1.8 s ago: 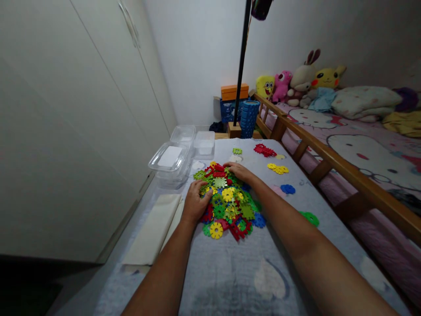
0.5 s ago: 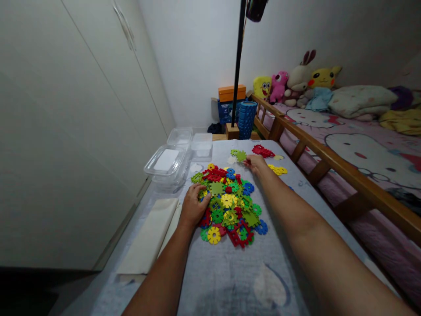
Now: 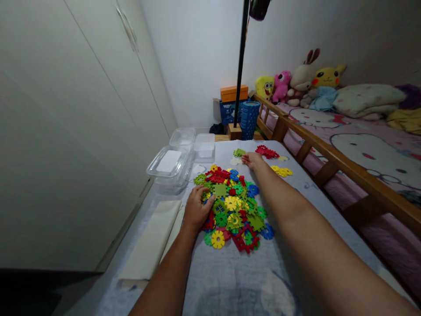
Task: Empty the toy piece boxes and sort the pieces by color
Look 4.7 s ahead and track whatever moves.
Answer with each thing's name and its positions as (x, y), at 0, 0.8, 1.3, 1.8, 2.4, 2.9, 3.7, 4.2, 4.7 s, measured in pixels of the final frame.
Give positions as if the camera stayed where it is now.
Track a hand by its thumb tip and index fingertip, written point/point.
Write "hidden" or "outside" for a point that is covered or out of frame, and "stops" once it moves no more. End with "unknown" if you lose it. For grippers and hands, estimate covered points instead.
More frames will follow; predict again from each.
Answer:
blue snowflake disc: (253, 190) (253, 190) (253, 190) (251, 194) (292, 192) (287, 193) (293, 196) stops
blue snowflake disc: hidden hidden hidden hidden (252, 195) (252, 195) (261, 193) (301, 189) (300, 193)
right hand: (243, 156)/(245, 153) (235, 178)/(231, 177) (255, 193)/(250, 187) (254, 198)/(254, 194) (294, 188)/(293, 187) (287, 187)/(284, 186) (266, 194)/(266, 193) (308, 188)/(304, 185) (302, 187)/(298, 184)

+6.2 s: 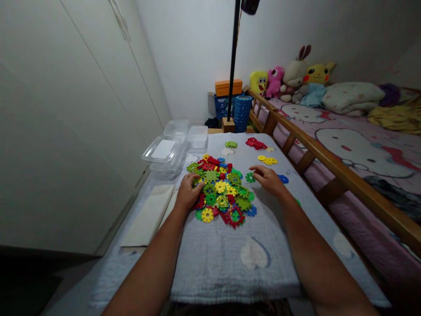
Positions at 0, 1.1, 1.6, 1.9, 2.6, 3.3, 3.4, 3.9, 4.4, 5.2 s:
green snowflake disc: (250, 177) (292, 202) (292, 202) (292, 202) (292, 202) (292, 202) (292, 202) (292, 202) (292, 202) hidden
light green open frame piece: (243, 191) (243, 191) (245, 191) (246, 174) (232, 145) (228, 144) stops
red gear piece: hidden hidden hidden hidden (229, 167) (229, 167) (229, 167) (231, 166) (239, 161) (249, 151)
right hand: (253, 175)/(248, 172) (249, 194)/(246, 188) (247, 200)/(243, 189) (245, 183)/(248, 177) (232, 151)/(234, 149) (232, 164)/(231, 161) (229, 167)/(228, 164) (232, 167)/(230, 164) (237, 164)/(234, 161) unknown

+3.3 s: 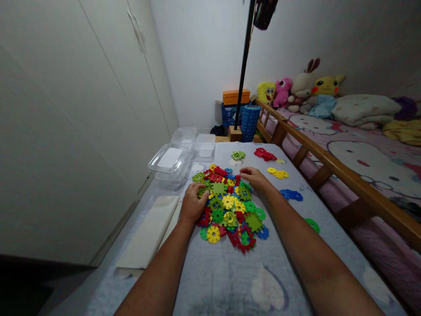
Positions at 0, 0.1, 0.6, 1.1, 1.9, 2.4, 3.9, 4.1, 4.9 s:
red gear piece: (237, 180) (237, 180) (240, 179) (248, 173) (260, 163) (266, 157) (270, 156) stops

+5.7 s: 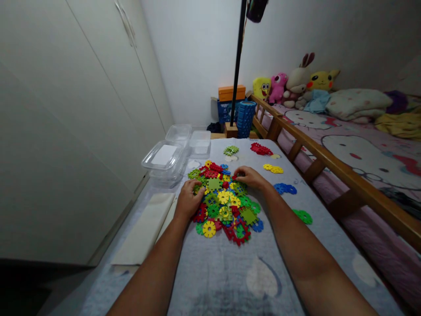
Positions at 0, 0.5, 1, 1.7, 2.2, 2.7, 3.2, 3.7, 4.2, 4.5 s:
small red snowflake disc: (235, 177) (251, 160) (255, 149) (255, 149) (255, 149) hidden hidden hidden hidden hidden
blue snowflake disc: hidden hidden (226, 172) (226, 172) (226, 172) (226, 173) (276, 178) (287, 187) stops
right hand: (237, 180)/(233, 178) (250, 164)/(250, 162) unknown

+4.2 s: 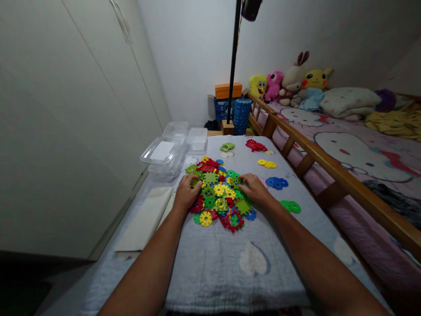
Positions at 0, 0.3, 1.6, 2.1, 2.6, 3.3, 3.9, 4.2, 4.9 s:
light green square gear piece: (239, 193) (239, 193) (237, 147) (234, 147) (230, 147) stops
right hand: (240, 186)/(237, 181) (238, 188)/(235, 179) (233, 150)/(236, 148) unknown

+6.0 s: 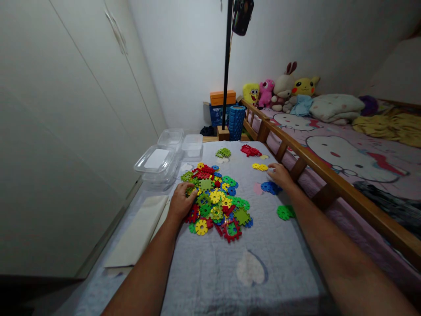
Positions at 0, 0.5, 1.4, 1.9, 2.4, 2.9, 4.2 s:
blue snowflake disc: (232, 190) (232, 190) (232, 190) (265, 181) (274, 187) (274, 187) hidden
green snowflake disc: (234, 183) (234, 183) (234, 183) (234, 183) (234, 183) (233, 183) (235, 158)
right hand: (269, 172)/(266, 167) (276, 210)/(276, 207) (235, 193)/(230, 186) (268, 179)/(266, 179) (282, 183)/(279, 182) (239, 189)/(231, 181) (238, 160)/(240, 159)

